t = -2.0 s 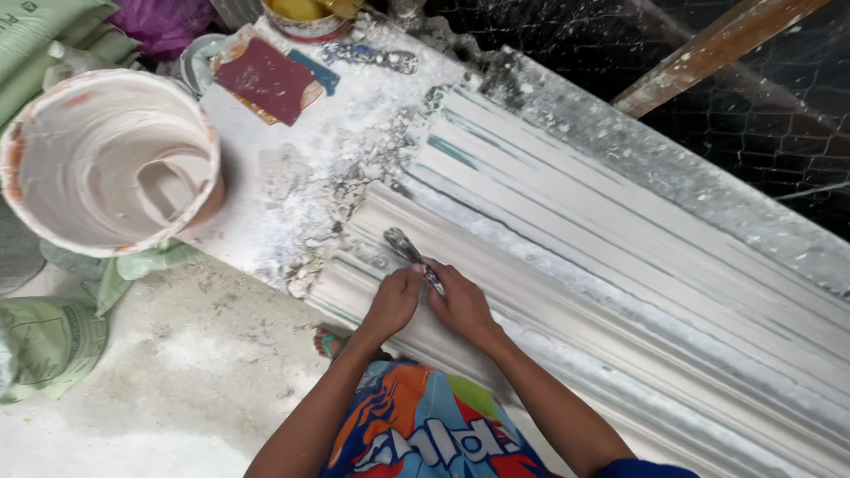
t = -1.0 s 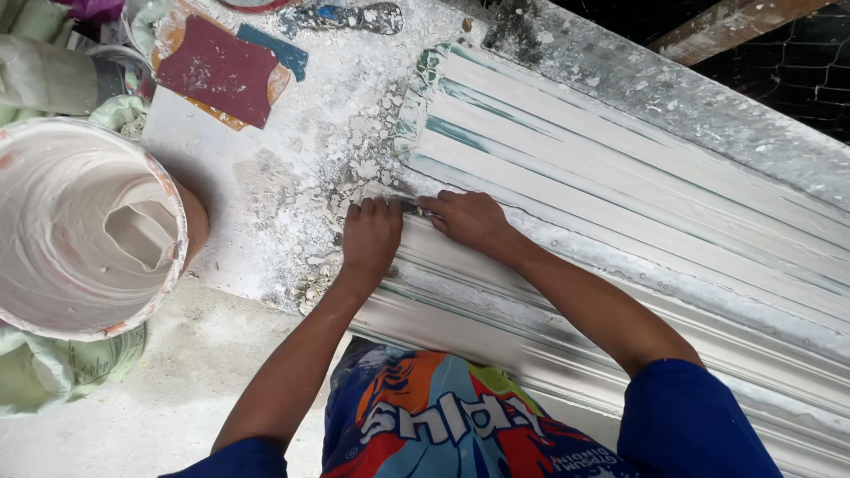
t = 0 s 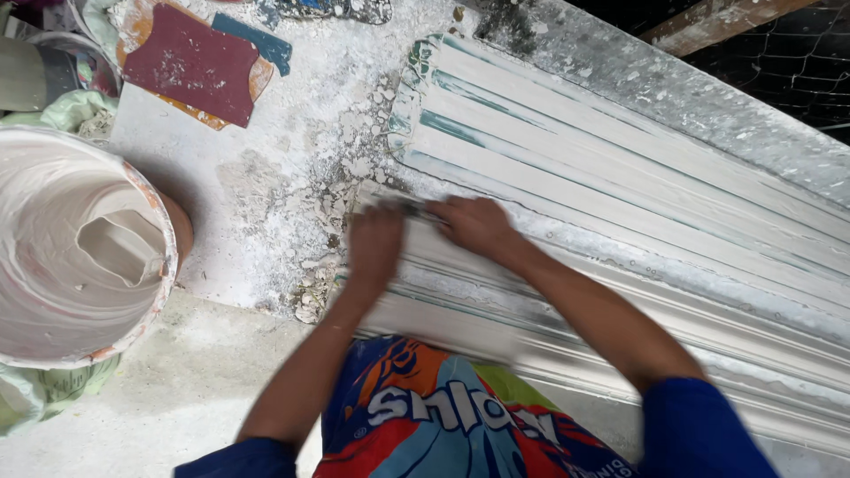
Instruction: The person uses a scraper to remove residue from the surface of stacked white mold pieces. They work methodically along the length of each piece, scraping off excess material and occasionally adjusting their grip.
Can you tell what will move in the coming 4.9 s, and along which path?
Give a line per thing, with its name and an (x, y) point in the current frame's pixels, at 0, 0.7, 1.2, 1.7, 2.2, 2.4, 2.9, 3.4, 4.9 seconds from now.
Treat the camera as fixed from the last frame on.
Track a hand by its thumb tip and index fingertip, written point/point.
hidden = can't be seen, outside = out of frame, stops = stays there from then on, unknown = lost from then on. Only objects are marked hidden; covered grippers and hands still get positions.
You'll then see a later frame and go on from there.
metal scraper with dark patterned handle: (413, 208) (399, 209) (453, 230) (460, 225) (498, 235) (496, 230) (506, 238) (559, 251) outside
left hand: (389, 216)/(392, 217) (373, 214)/(376, 208) (455, 244)/(450, 225) (449, 230)/(464, 225) (492, 238)/(502, 234) (488, 230)/(494, 227) (490, 234)/(508, 234) (547, 250)/(558, 247) (846, 355)/(841, 354)
right hand: (440, 225)/(424, 208) (424, 225)/(411, 206) (434, 304)/(449, 256) (624, 336)/(653, 328) (624, 334)/(650, 324) (624, 335)/(650, 324) (620, 332)/(650, 323) (631, 334)/(656, 324) (819, 401)/(843, 389)

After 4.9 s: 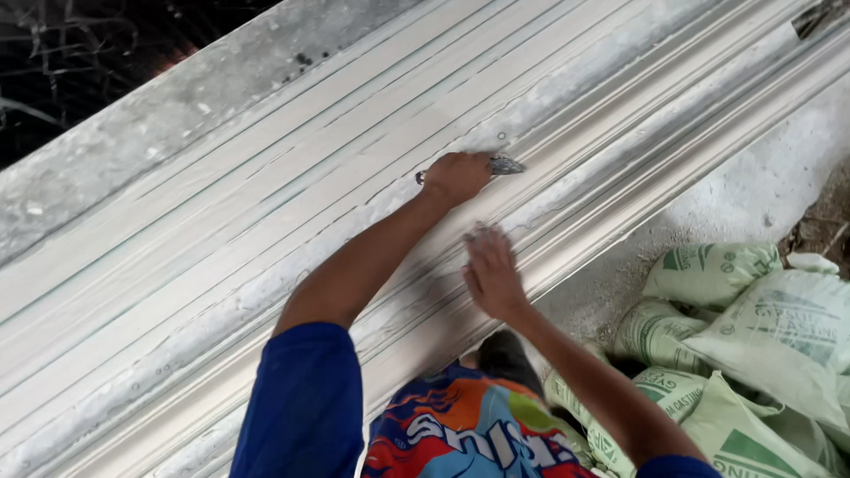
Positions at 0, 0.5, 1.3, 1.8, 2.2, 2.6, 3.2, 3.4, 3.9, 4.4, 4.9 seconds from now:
metal scraper with dark patterned handle: (481, 166) (470, 174) (666, 43) outside outside outside outside outside outside (685, 130) (774, 161)
left hand: (477, 175)/(479, 175) (459, 186)/(469, 177) (662, 53)/(666, 47) outside outside outside outside outside outside (700, 149)/(682, 130) (789, 190)/(763, 177)
right hand: (462, 269)/(464, 237) (639, 155)/(647, 128) (801, 42)/(813, 9) (794, 47)/(804, 13) (793, 45)/(805, 7) (800, 41)/(811, 6) (800, 39)/(811, 5) (801, 37)/(810, 5) (802, 34)/outside (800, 38)/(810, 10) (787, 85)/(784, 59)

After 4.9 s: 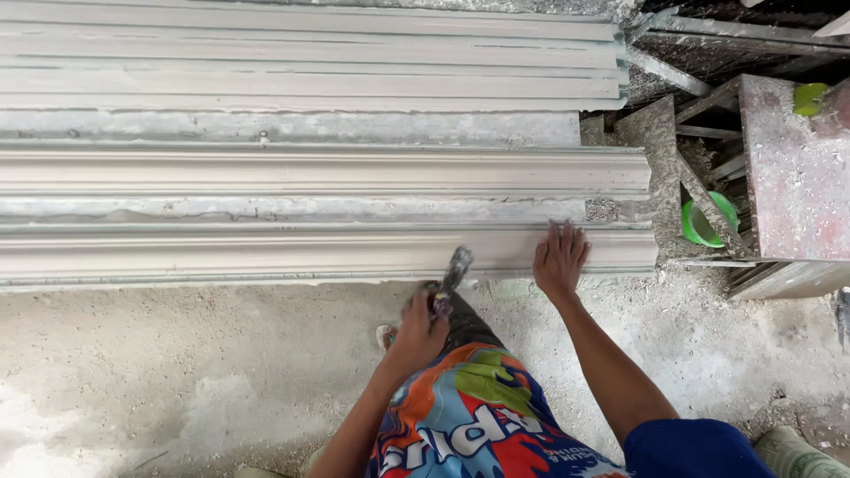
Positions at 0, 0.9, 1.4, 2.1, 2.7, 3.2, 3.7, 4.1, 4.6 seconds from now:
metal scraper with dark patterned handle: (449, 281) (504, 219) (482, 196) (489, 198) (533, 193) (569, 195) (611, 197) (630, 194) (640, 192)
left hand: (442, 312)/(438, 293) (498, 240)/(493, 222) (472, 212)/(479, 203) (477, 219)/(480, 213) (520, 213)/(524, 206) (556, 215)/(561, 207) (599, 217)/(601, 214) (625, 215)/(627, 211) (629, 211)/(636, 205)
right hand: (542, 244)/(552, 222) (558, 267)/(564, 236) (613, 211)/(634, 194) (627, 203)/(647, 192) (627, 205)/(646, 195) (626, 207)/(655, 195) (629, 208)/(658, 197) (627, 212)/(665, 195) (632, 215)/(663, 198)

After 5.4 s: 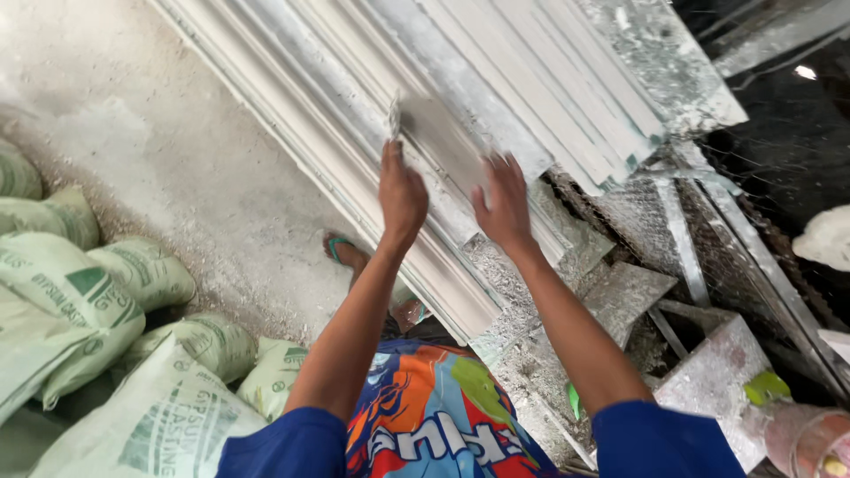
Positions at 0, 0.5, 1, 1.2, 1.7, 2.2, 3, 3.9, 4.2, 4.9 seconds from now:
metal scraper with dark patterned handle: (394, 135) (352, 73) outside outside outside outside outside outside outside outside
left hand: (409, 171)/(396, 139) (368, 115)/(356, 77) (268, 0)/outside (283, 14)/outside outside outside outside outside outside outside
right hand: (474, 185)/(480, 156) (448, 170)/(449, 142) (402, 105)/(401, 95) (313, 8)/outside outside outside outside outside outside outside

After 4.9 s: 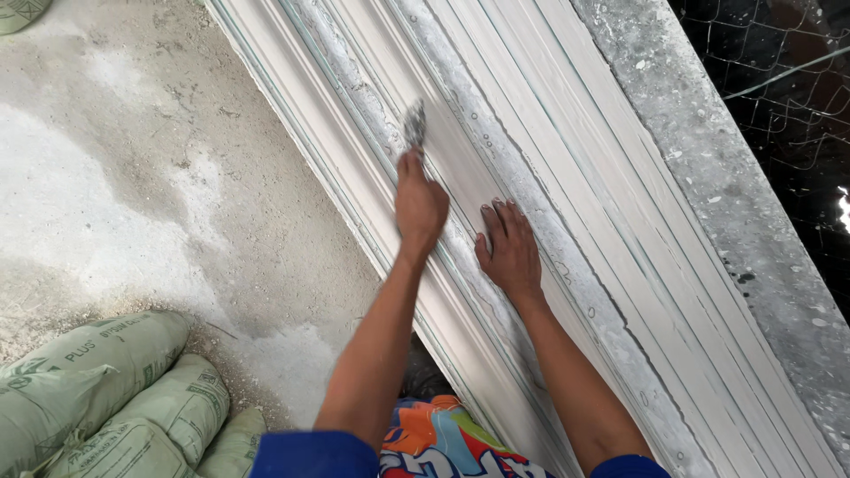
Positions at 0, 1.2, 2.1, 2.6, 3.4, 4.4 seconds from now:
metal scraper with dark patterned handle: (414, 143) (353, 48) outside outside outside outside
left hand: (427, 187)/(417, 148) (371, 92)/(357, 53) outside outside (309, 28)/(299, 7) outside
right hand: (480, 234)/(483, 207) (381, 68)/(383, 36) (364, 50)/(365, 9) stops

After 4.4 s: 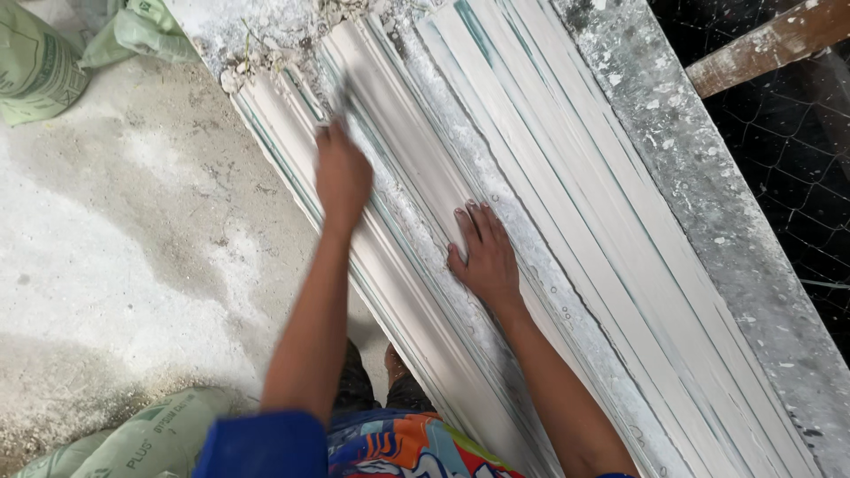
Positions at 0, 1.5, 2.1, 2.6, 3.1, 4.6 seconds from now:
metal scraper with dark patterned handle: (337, 114) (423, 235) outside (566, 453) outside outside
left hand: (345, 151)/(338, 122) (390, 229)/(410, 240) outside (540, 458)/(551, 449) outside outside
right hand: (452, 244)/(456, 210) (468, 414)/(511, 449) outside outside outside outside

